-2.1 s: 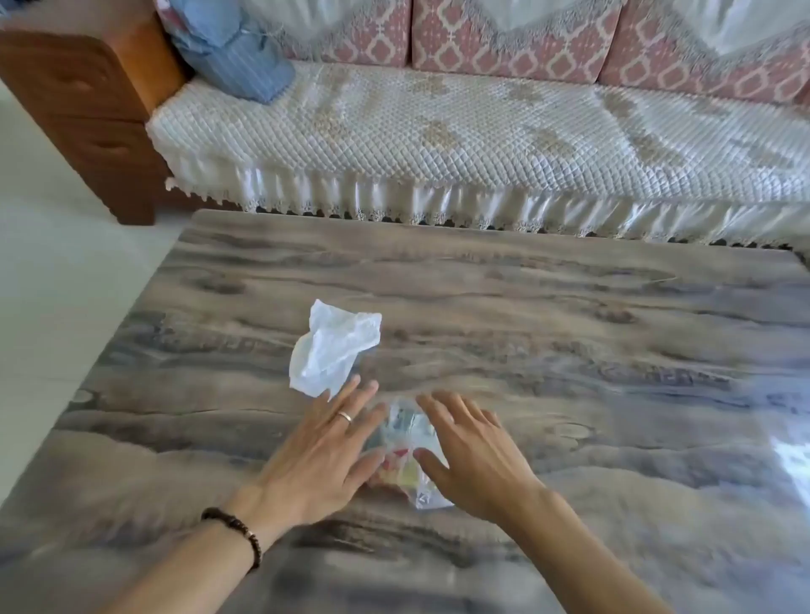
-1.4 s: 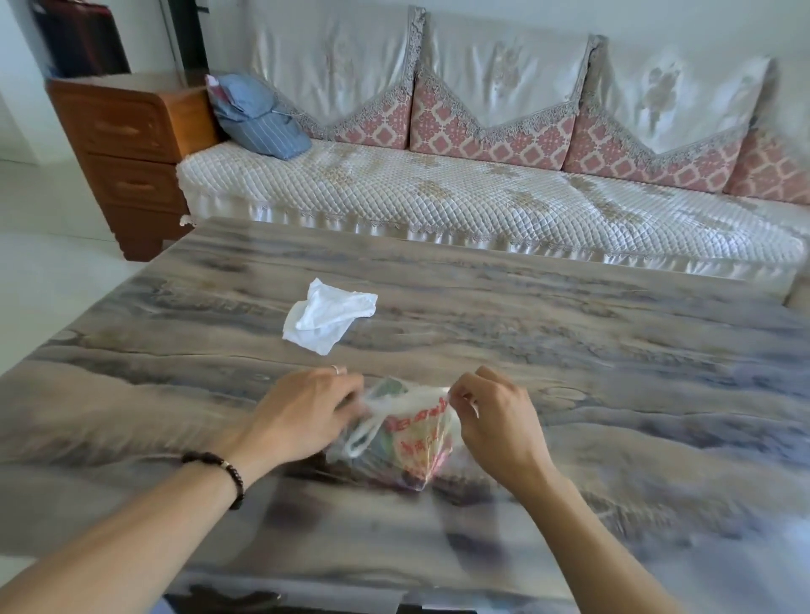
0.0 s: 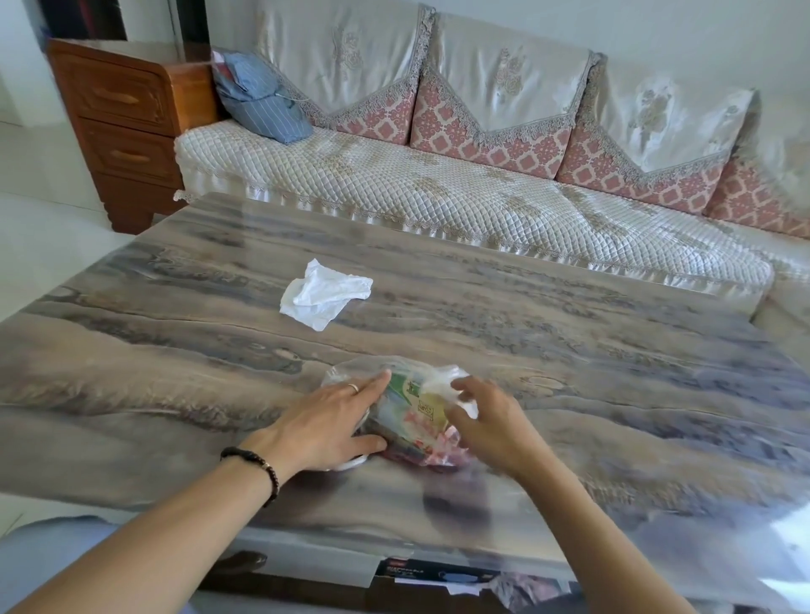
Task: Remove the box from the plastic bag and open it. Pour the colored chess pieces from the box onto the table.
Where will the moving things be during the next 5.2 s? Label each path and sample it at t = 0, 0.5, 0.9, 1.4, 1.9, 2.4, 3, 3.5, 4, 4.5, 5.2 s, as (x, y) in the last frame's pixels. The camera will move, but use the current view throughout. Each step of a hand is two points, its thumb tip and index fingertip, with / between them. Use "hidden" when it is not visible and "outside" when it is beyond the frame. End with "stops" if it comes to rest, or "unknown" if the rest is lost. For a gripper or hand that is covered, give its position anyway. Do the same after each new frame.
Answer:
clear plastic bag with red print: (399, 408) (383, 399) (302, 372) (231, 292) (237, 280) stops
cardboard box base tray: (415, 430) (403, 414) (368, 357) (305, 327) (315, 374) (304, 394) (300, 399) (303, 388) (297, 395) (290, 397) (331, 383)
yellow-green printed box lid: (418, 413) (405, 398) (370, 347) (311, 319) (324, 368) (317, 385) (348, 336) (351, 317) (338, 312) stops
bunch of colored cone chess pieces: hidden hidden hidden hidden hidden hidden (304, 389) (304, 389) (304, 389) (283, 389) (320, 383)
left hand: (391, 437)/(393, 360) (391, 447)/(378, 366) (297, 393)/(288, 351) (254, 308)/(226, 298) (280, 326)/(279, 299) (309, 422)/(296, 346) (310, 431)/(309, 357) (314, 427)/(307, 353) (313, 429)/(301, 349) (315, 425)/(301, 349) (340, 421)/(318, 348)
right hand: (441, 407)/(440, 387) (403, 422)/(421, 384) (382, 355)/(388, 352) (344, 320)/(336, 331) (360, 349)/(355, 362) (312, 435)/(340, 353) (371, 324)/(378, 338) (386, 304)/(380, 319) (313, 360)/(319, 350) (301, 366)/(325, 379) (415, 344)/(424, 361)

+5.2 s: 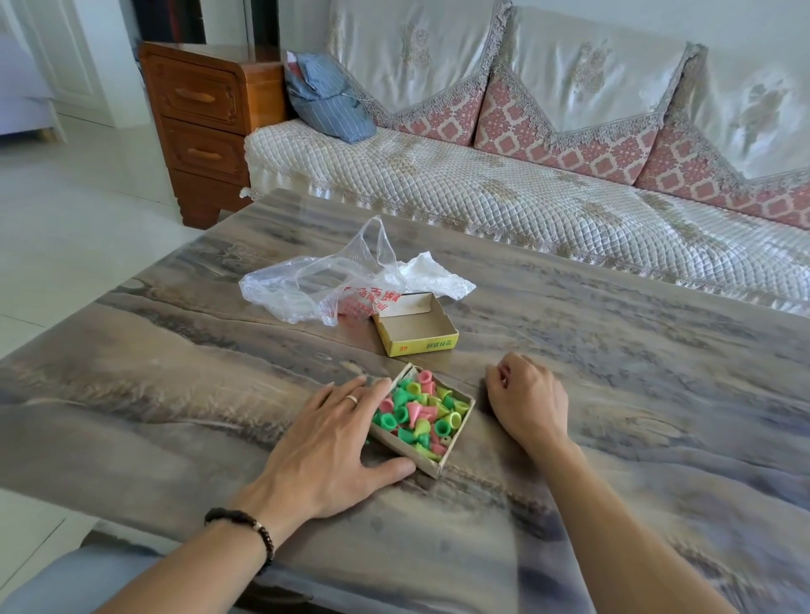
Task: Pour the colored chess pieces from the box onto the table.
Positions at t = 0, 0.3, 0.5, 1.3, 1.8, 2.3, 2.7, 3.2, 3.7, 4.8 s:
cardboard box base tray: (421, 419) (426, 425) (411, 434) (426, 426) (426, 426) (407, 436) (412, 433) (429, 426) (410, 433) (424, 424)
bunch of colored cone chess pieces: (421, 415) (421, 415) (421, 415) (421, 415) (421, 415) (421, 415) (421, 415) (487, 399) (505, 390) (478, 370)
left hand: (419, 458)/(395, 366) (417, 462)/(395, 389) (418, 463)/(397, 392) (417, 456)/(398, 389) (418, 457)/(397, 389) (417, 458)/(400, 395) (416, 457)/(399, 392) (415, 455)/(394, 391) (415, 455)/(395, 399) (412, 445)/(392, 389)
right hand: (498, 367)/(509, 388) (481, 367)/(485, 359) (405, 400)/(413, 389) (481, 331)/(487, 371) (475, 353)/(477, 361) (400, 390)/(413, 410) (423, 364)/(438, 398) (490, 350)/(497, 373) (409, 398)/(421, 416) (462, 347)/(464, 354)

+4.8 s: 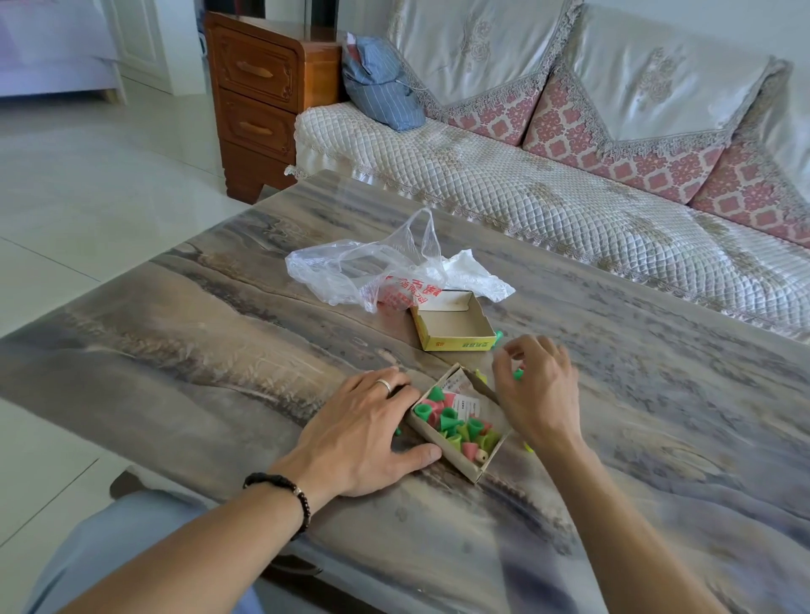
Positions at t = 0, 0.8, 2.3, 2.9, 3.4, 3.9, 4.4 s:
cardboard box base tray: (457, 423) (443, 429) (465, 425) (446, 421) (449, 429) (470, 424) (469, 406)
bunch of colored cone chess pieces: (516, 376) (547, 401) (488, 373) (536, 394) (536, 394) (513, 395) (536, 398)
left hand: (444, 442)/(427, 383) (443, 443)/(427, 391) (439, 443)/(431, 396) (441, 444)/(431, 402) (440, 443)/(430, 401) (438, 441)/(426, 397) (439, 441)/(437, 397)
right hand: (502, 351)/(502, 358) (441, 375)/(445, 386) (502, 318)/(510, 368) (451, 406)/(470, 433) (442, 386)/(483, 435) (521, 339)/(537, 379) (432, 391)/(447, 421)

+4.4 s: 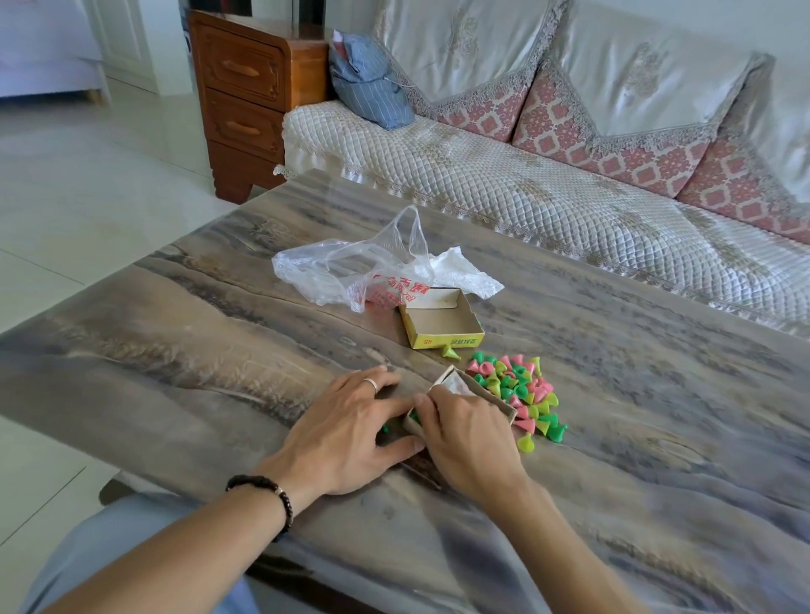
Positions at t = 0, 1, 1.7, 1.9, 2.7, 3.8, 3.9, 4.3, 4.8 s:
cardboard box base tray: (456, 403) (432, 398) (428, 396) (432, 393) (399, 351) (390, 353) (377, 355) (391, 355) (387, 354)
bunch of colored cone chess pieces: (521, 394) (490, 383) (490, 338) stops
small white printed paper slip: (456, 385) (456, 385) (456, 385) (442, 398) (494, 358) stops
left hand: (426, 439)/(425, 395) (426, 443)/(425, 365) (432, 449)/(471, 341) (434, 448)/(466, 338) (411, 430)/(416, 328) (407, 429)/(405, 327) stops
right hand: (419, 389)/(434, 419) (502, 333)/(513, 366) (448, 444)/(425, 379) (446, 428)/(432, 386) (395, 402)/(401, 371) (433, 367)/(429, 352) (396, 401)/(392, 374) (436, 354)/(421, 347) (431, 386)/(420, 388)

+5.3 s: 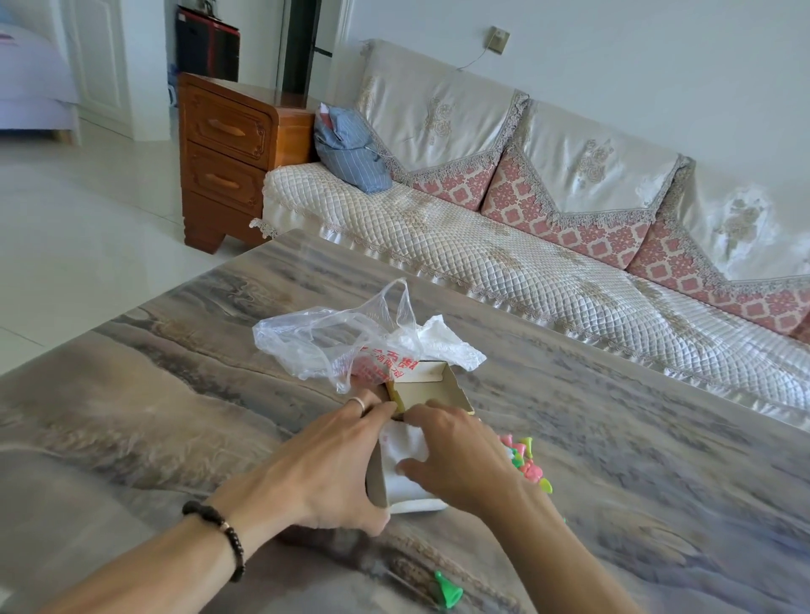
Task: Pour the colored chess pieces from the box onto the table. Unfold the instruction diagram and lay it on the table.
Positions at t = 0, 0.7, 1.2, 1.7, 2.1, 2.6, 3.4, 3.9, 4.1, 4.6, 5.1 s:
cardboard box base tray: (402, 471) (339, 424) (314, 411) stops
Chinese checkers diagram sheet: (405, 463) (397, 387) (639, 500) hidden hidden outside hidden hidden hidden hidden outside
left hand: (392, 515)/(400, 413) (337, 484)/(311, 376) (502, 455)/(451, 451) (650, 397)/(556, 420) (652, 352)/(643, 376) (572, 281)/(573, 301) outside/(718, 342) (803, 534)/(778, 537) outside outside (680, 570)/(687, 584)
right hand: (396, 453)/(400, 418) (429, 361)/(422, 368) (532, 304)/(545, 392) (777, 349)/(667, 413) outside outside outside outside outside outside outside

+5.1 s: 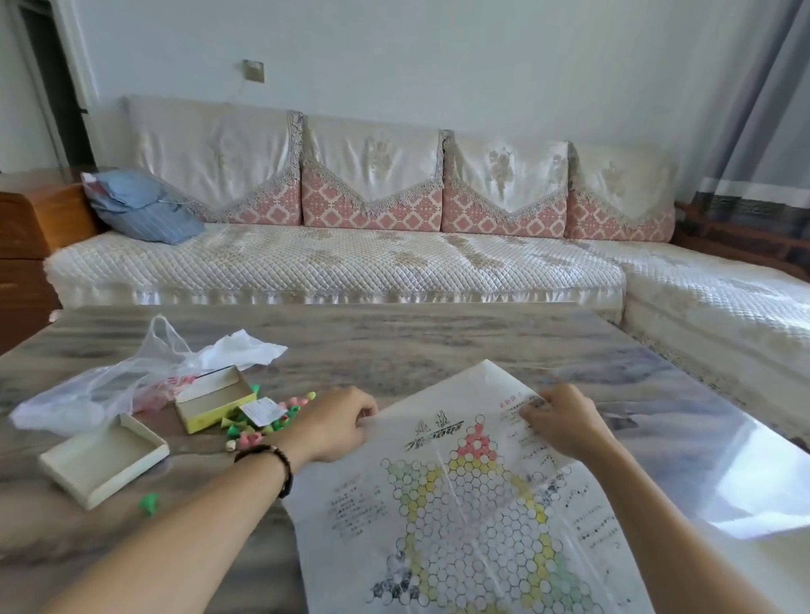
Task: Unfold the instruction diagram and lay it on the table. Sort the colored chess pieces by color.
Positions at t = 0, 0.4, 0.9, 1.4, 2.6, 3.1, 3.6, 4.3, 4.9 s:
Chinese checkers diagram sheet: (468, 525) (477, 498) (464, 452) (464, 444) (466, 446) (458, 438) (464, 432) (471, 426) (471, 426)
green cone chess piece: (149, 504) (149, 504) (149, 504) (149, 504) (149, 504) (149, 504) (149, 504) (149, 504) (126, 527)
left hand: (367, 426)/(372, 432) (395, 406)/(405, 410) (403, 361)/(410, 349) (440, 378)/(443, 366) (466, 407)/(456, 382) (463, 454)/(427, 395) (456, 477)/(437, 421) (311, 476)/(304, 436) (127, 529)/(151, 506)
right hand: (527, 411)/(535, 430) (529, 412)/(533, 425) (507, 384)/(513, 391) (502, 375)/(528, 386) (466, 386)/(472, 365) (467, 421)/(470, 395) (481, 438)/(491, 411) (344, 465)/(358, 427) (182, 523)/(179, 512)

